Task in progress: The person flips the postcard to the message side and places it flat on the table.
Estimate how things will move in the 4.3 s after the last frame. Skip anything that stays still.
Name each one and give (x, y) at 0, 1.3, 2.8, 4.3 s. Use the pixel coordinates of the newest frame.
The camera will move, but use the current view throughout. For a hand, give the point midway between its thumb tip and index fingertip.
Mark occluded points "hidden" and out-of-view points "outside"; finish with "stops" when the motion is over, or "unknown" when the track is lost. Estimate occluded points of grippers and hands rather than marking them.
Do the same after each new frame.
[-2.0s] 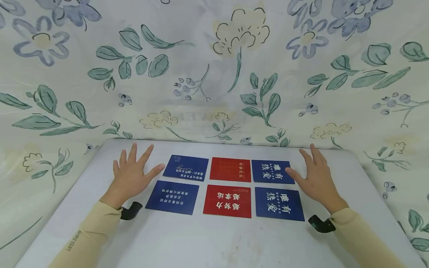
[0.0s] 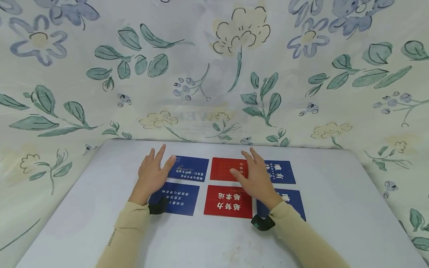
blue postcard with white text and gold script: (186, 168) (186, 168) (184, 168) (182, 159)
left hand: (159, 151) (159, 156) (160, 163) (155, 157)
right hand: (226, 161) (194, 165) (190, 165) (193, 162)

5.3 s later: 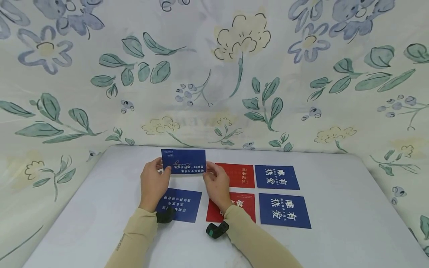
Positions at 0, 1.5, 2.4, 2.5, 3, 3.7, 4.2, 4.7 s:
left hand: (154, 161) (152, 160) (153, 162) (153, 163) (154, 163) (155, 165) (153, 168) (153, 170)

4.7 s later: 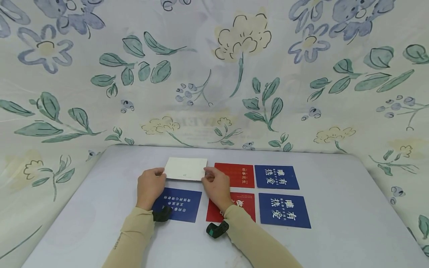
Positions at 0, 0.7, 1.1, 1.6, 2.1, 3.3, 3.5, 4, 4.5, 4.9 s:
left hand: (153, 170) (154, 172) (154, 173) (154, 172) (154, 171) (153, 171) (151, 174) (148, 185) (150, 192) (150, 193)
right hand: (193, 171) (191, 174) (192, 175) (192, 174) (192, 173) (182, 179) (184, 183) (185, 195) (185, 200) (184, 202)

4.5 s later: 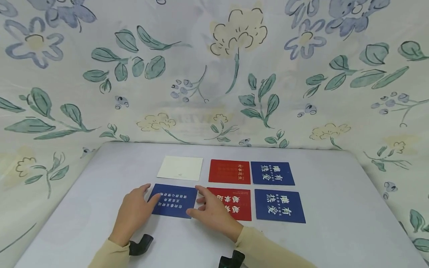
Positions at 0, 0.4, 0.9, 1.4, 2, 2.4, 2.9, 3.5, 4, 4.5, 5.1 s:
blue postcard with three lines of white text: (172, 201) (172, 201) (171, 201) (172, 201) (171, 198) (170, 198) (170, 195) (170, 192) (171, 188) (171, 186) (170, 184)
left hand: (146, 189) (146, 190) (146, 191) (147, 191) (147, 191) (144, 190) (143, 188) (141, 184) (140, 182) stops

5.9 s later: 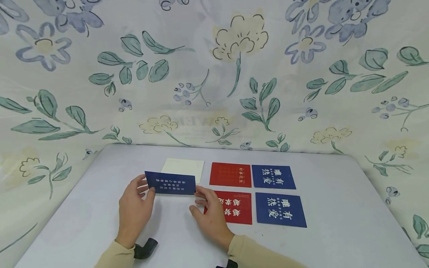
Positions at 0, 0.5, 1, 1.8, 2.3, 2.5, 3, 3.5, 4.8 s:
blue postcard with three lines of white text: (171, 183) (171, 185) (171, 187) (171, 190) (170, 190) (170, 191) (172, 191) (171, 192) (171, 195)

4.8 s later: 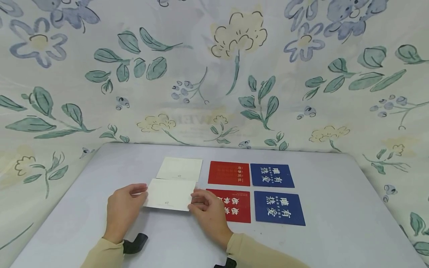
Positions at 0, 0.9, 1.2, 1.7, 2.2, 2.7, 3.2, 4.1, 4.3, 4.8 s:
left hand: (136, 188) (138, 189) (138, 189) (139, 191) (139, 192) (139, 191) (140, 187) (178, 163) (186, 159) (194, 153)
right hand: (180, 198) (178, 201) (178, 202) (178, 203) (177, 203) (178, 203) (187, 191) (227, 160) (230, 158) (235, 159)

